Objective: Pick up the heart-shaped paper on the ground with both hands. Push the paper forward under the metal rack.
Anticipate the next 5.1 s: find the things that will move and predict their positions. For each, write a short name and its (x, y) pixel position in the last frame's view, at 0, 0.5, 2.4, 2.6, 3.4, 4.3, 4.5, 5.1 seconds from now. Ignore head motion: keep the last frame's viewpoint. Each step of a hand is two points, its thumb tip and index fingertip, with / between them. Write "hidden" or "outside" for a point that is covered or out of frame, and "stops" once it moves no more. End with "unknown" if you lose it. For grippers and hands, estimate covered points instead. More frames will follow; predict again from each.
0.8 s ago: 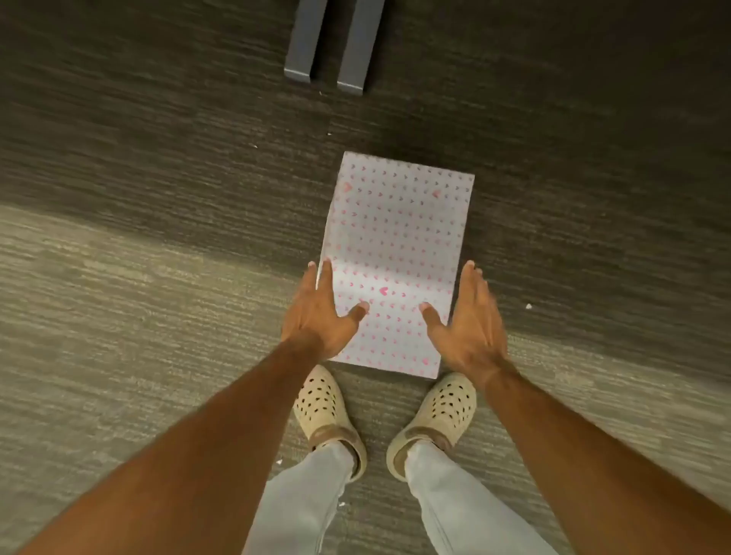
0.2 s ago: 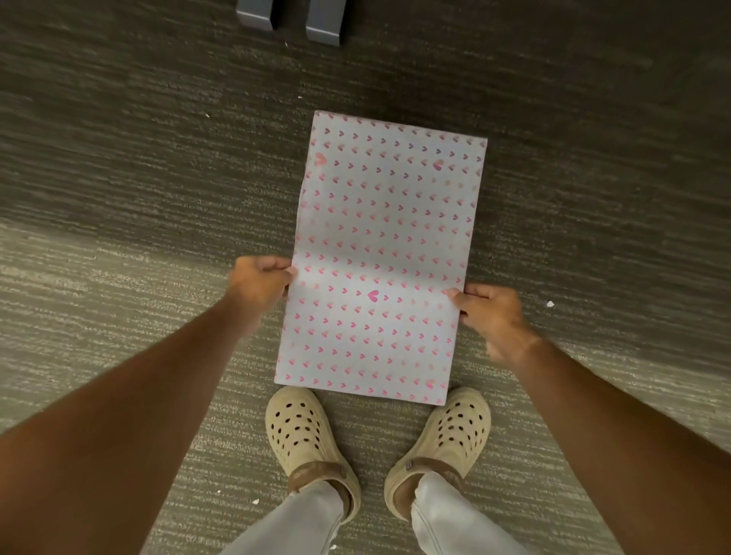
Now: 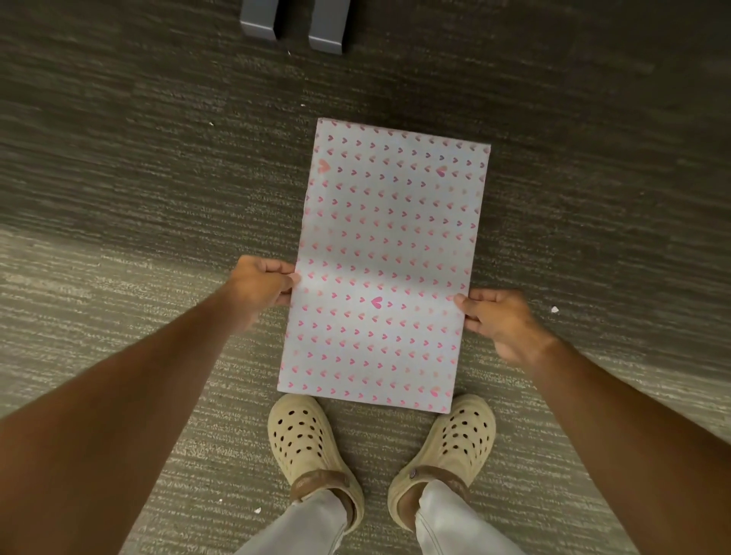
white box wrapped in pink heart-patterned paper: (385, 263) (402, 270) outside outside outside outside outside outside
left hand: (295, 282)/(296, 276) (310, 278)/(314, 274) unknown
right hand: (454, 300)/(453, 297) (478, 303)/(474, 297) (557, 1)/(557, 3) (558, 4)/(556, 7) outside/(557, 11) (548, 73)/(542, 83) (545, 77)/(541, 84) (547, 38)/(544, 41)

